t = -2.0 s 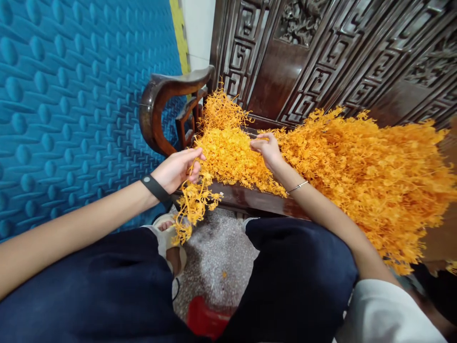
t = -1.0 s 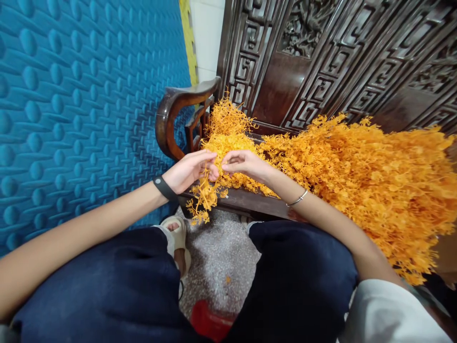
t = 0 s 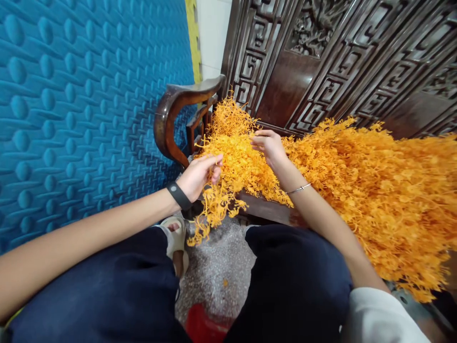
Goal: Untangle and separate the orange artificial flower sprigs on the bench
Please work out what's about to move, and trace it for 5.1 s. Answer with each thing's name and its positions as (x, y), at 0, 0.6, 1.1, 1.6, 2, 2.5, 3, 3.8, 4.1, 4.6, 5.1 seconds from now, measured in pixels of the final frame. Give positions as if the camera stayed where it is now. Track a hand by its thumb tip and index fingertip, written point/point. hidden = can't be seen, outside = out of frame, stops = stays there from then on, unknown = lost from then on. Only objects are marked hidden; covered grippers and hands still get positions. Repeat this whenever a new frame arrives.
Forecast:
orange artificial flower sprig: (215, 203) (205, 205) (208, 195) (207, 193) (206, 193) (216, 183) (215, 192) (224, 192) (228, 190) (235, 192) (237, 192)
left hand: (223, 158)/(221, 165) (232, 182)/(231, 178) (220, 162)/(224, 154) (209, 148)/(218, 147) (206, 144)/(214, 144) (217, 161)/(208, 150) (230, 175)/(221, 158) (228, 169)/(216, 167) (227, 167)/(222, 165) stops
right hand: (254, 137)/(257, 132) (242, 160)/(233, 148) (232, 197)/(218, 185) (225, 208)/(208, 186) (221, 188)/(209, 184) (235, 165)/(233, 153) (227, 164)/(221, 156) (236, 149)/(229, 143) (236, 146)/(230, 137) (236, 153)/(231, 138) (235, 150)/(229, 137)

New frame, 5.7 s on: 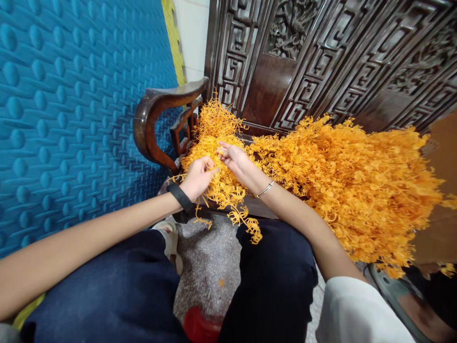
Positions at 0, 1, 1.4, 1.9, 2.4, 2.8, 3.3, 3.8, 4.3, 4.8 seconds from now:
orange artificial flower sprig: (224, 193) (207, 199) (195, 200) (174, 203) (195, 207) (186, 252) (190, 255) (193, 235) (203, 218) (210, 221)
left hand: (220, 171)/(211, 170) (221, 171)/(208, 167) (213, 171)/(200, 165) (200, 142)/(199, 163) (217, 188)/(218, 171) (227, 203)/(215, 219) (237, 207)/(221, 222) (226, 187)/(214, 193) (225, 190)/(222, 188) (228, 190)/(221, 195)
right hand: (222, 155)/(216, 140) (247, 146)/(247, 137) (250, 146)/(251, 141) (228, 138)/(226, 137) (219, 162)/(220, 178) (245, 179)/(233, 172) (239, 201)/(242, 200) (236, 186)/(239, 187) (230, 192)/(235, 194) (232, 191)/(239, 199)

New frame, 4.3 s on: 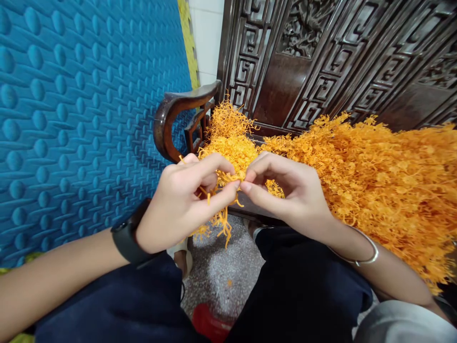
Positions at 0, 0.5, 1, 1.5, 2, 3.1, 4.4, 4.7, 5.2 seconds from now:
orange artificial flower sprig: (216, 210) (221, 214) (207, 216) (193, 211) (186, 213) (197, 203) (211, 207) (184, 225) (190, 220)
left hand: (236, 184)/(233, 182) (239, 185)/(232, 191) (232, 169)/(225, 182) (215, 157)/(207, 169) (217, 170)/(211, 166) (215, 163)/(212, 162) (222, 172)/(206, 166) (220, 165)/(202, 166) (213, 155)/(194, 157)
right hand: (241, 186)/(247, 188) (243, 187)/(249, 195) (231, 168)/(234, 178) (260, 142)/(261, 149) (233, 194)/(222, 184) (239, 175)/(237, 173) (219, 166)/(220, 155) (210, 168)/(219, 161) (222, 157)/(229, 151)

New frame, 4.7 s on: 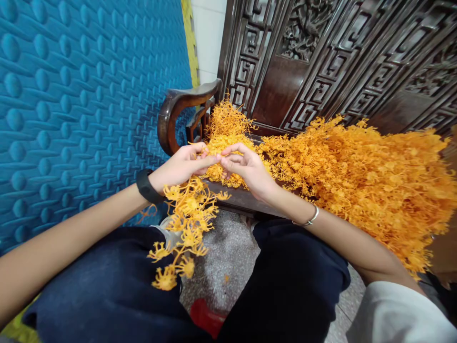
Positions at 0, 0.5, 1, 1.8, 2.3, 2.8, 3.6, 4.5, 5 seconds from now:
orange artificial flower sprig: (189, 217) (195, 213) (191, 215) (209, 192) (200, 199) (189, 208) (191, 205) (221, 197) (204, 205)
left hand: (224, 160)/(206, 161) (217, 151)/(199, 152) (224, 151)/(206, 150) (206, 143)/(198, 143) (211, 145)/(200, 146) (217, 147)/(211, 155) (212, 145)/(206, 153) (225, 143)/(217, 145) (228, 149)/(217, 151)
right hand: (215, 163)/(223, 157) (227, 152)/(232, 147) (226, 146)/(232, 135) (208, 142)/(216, 133) (260, 139)/(268, 139) (252, 149)/(249, 149) (214, 158)/(219, 152) (228, 137)/(233, 137) (253, 146)/(260, 145)

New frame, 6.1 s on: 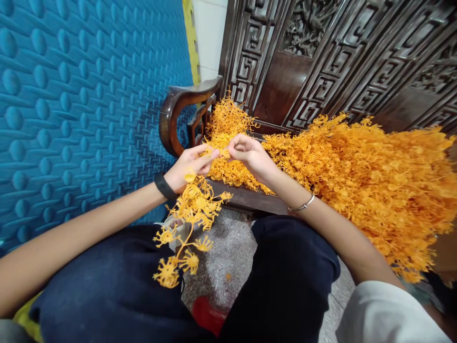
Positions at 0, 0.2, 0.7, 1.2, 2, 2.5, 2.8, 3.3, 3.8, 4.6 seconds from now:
orange artificial flower sprig: (193, 210) (193, 210) (205, 211) (201, 206) (211, 210) (221, 191) (231, 175) (245, 158) (283, 140) (218, 222)
left hand: (227, 154)/(215, 159) (222, 152)/(210, 161) (222, 157)/(218, 164) (208, 151)/(207, 162) (213, 146)/(216, 162) (198, 143)/(210, 148) (182, 129)/(198, 132) (177, 123)/(195, 118) (164, 115)/(195, 127) (241, 206)/(243, 181)
right hand: (224, 151)/(232, 150) (220, 155)/(222, 150) (233, 148)/(240, 141) (259, 151)/(260, 151) (233, 213)/(214, 197) (258, 171)/(262, 159) (292, 138)/(290, 136) (349, 105)/(346, 108) (389, 83)/(381, 83) (221, 177)/(231, 174)

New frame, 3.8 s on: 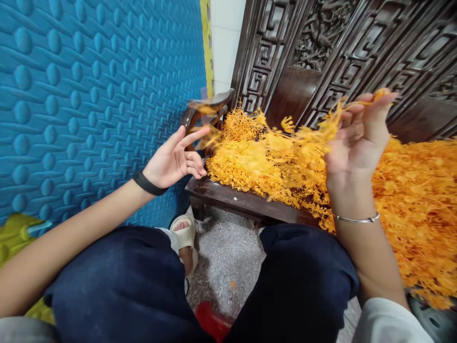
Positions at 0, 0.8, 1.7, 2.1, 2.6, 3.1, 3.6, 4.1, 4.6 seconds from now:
orange artificial flower sprig: (289, 148) (227, 217) (214, 215) (225, 209) (231, 193) (226, 201) (204, 206) (207, 205) (202, 204)
left hand: (185, 124)/(209, 134) (248, 204)/(251, 183) (238, 176)/(236, 186) (239, 164)/(236, 173) (236, 156)/(237, 161) (237, 164)/(238, 170) (220, 164)/(219, 172) (221, 157)/(218, 165) (230, 169)/(229, 167)
right hand: (386, 98)/(380, 98) (232, 177)/(240, 175) (238, 165)/(244, 166) (241, 151)/(248, 152) (238, 142)/(243, 145) (265, 135)/(273, 143) (255, 149)/(259, 148) (226, 184)/(226, 164) (237, 155)/(237, 161)

